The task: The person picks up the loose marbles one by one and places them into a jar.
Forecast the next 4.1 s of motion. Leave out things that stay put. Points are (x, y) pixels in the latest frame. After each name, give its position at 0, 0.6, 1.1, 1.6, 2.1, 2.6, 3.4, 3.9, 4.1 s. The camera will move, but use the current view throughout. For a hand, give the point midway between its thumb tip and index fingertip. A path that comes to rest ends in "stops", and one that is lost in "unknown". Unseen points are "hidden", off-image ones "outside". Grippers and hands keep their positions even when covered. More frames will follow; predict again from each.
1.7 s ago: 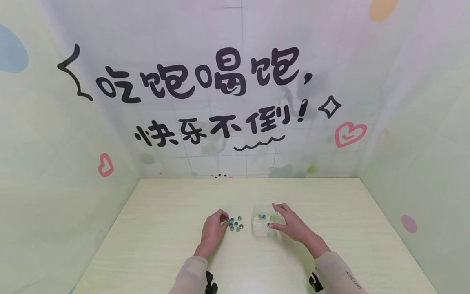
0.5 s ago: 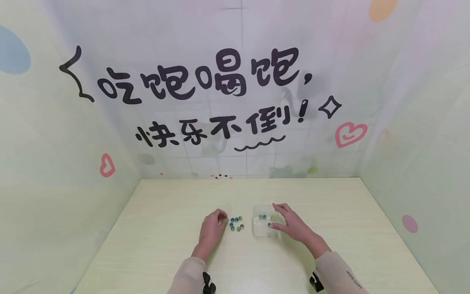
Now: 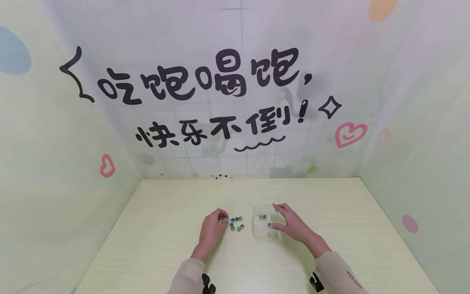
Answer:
green glass marble: (227, 219) (230, 217) (234, 216) (240, 217) (245, 217) (250, 218) (255, 219) stops
left hand: (221, 218) (224, 217) (229, 215) (234, 215) (239, 216) (244, 217) stops

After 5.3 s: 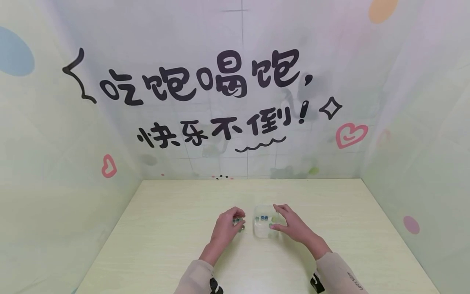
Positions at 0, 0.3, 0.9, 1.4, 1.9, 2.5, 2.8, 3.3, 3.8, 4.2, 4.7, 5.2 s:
left hand: (239, 218) (235, 219) (231, 219) (227, 221) (225, 224) (225, 224) (225, 223) (224, 223) (224, 223) (224, 222) (226, 219) (229, 217)

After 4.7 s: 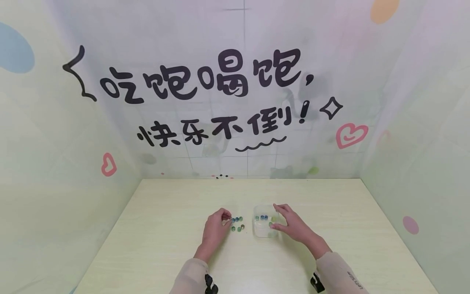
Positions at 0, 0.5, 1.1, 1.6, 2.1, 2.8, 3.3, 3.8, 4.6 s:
teal glass marble: (231, 219) (235, 217) (240, 216) (244, 215) (248, 216) (252, 217) (255, 218) (259, 219) (264, 221)
left hand: (225, 218) (229, 217) (234, 214) (238, 214) (241, 214) (245, 214) (249, 215) (248, 216) (241, 216)

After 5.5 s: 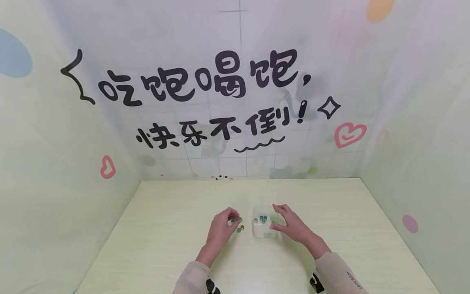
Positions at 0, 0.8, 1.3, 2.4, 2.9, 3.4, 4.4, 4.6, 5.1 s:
left hand: (233, 218) (230, 221) (229, 223) (227, 227) (227, 228) (227, 228) (229, 226) (230, 225) (233, 222)

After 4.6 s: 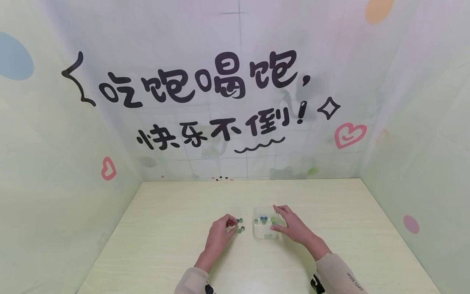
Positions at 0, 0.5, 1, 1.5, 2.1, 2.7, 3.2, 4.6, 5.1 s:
green glass marble: (236, 226) (240, 225) (243, 222) (246, 221) (250, 220) (254, 221) hidden (262, 236) (262, 236)
left hand: (231, 225) (233, 223) (237, 220) (240, 219) (244, 219) (248, 219) (251, 220) (242, 221) (239, 223)

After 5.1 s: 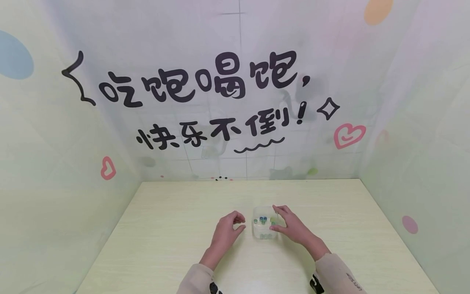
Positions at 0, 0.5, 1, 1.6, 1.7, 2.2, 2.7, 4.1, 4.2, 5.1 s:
green glass marble: hidden hidden hidden (239, 231) (239, 231) (239, 230) (238, 230) (240, 226) (240, 225) (245, 222)

